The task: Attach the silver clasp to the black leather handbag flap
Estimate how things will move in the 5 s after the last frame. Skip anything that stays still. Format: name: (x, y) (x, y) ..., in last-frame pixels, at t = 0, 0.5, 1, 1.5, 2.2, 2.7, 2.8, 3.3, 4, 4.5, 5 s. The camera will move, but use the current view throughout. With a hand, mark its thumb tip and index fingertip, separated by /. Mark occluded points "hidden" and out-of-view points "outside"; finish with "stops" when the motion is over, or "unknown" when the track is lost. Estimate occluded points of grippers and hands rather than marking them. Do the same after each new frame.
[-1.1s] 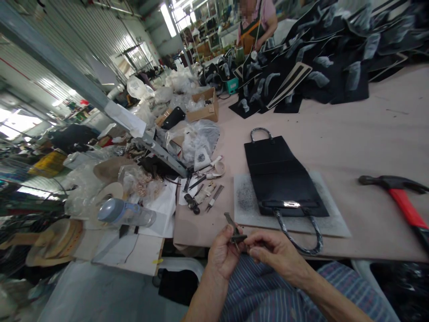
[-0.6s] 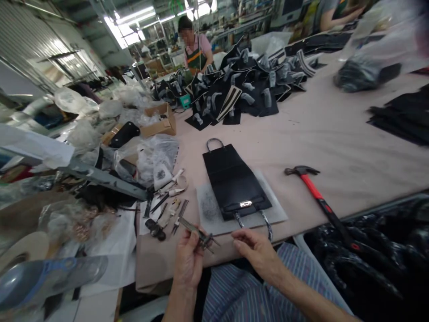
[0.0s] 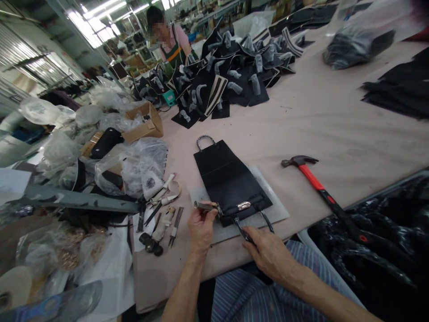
metal caliper: (210, 207) (211, 208) (209, 215) (211, 214) (211, 213) (214, 213) (215, 213) (207, 210) (202, 240) (197, 247) (191, 257)
left hand: (216, 209)/(211, 205) (220, 211)/(217, 204) (219, 214)/(215, 211) (221, 214)/(216, 212) (219, 213)/(218, 209) (221, 214)/(222, 210) (222, 214)/(223, 210) (213, 209)/(209, 206) (202, 239)/(202, 238) (197, 248)/(198, 244) (200, 254)/(194, 251)

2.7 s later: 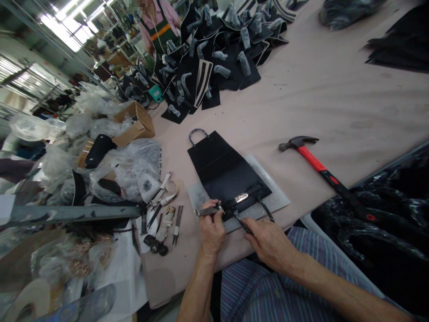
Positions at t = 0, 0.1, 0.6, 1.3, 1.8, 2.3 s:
metal caliper: (210, 210) (212, 210) (202, 208) (200, 239) (195, 248) (192, 257)
left hand: (218, 210)/(218, 206) (218, 210)/(219, 206) (208, 207)/(204, 204) (200, 238)/(199, 238) (194, 249)/(195, 244) (199, 253)/(195, 250)

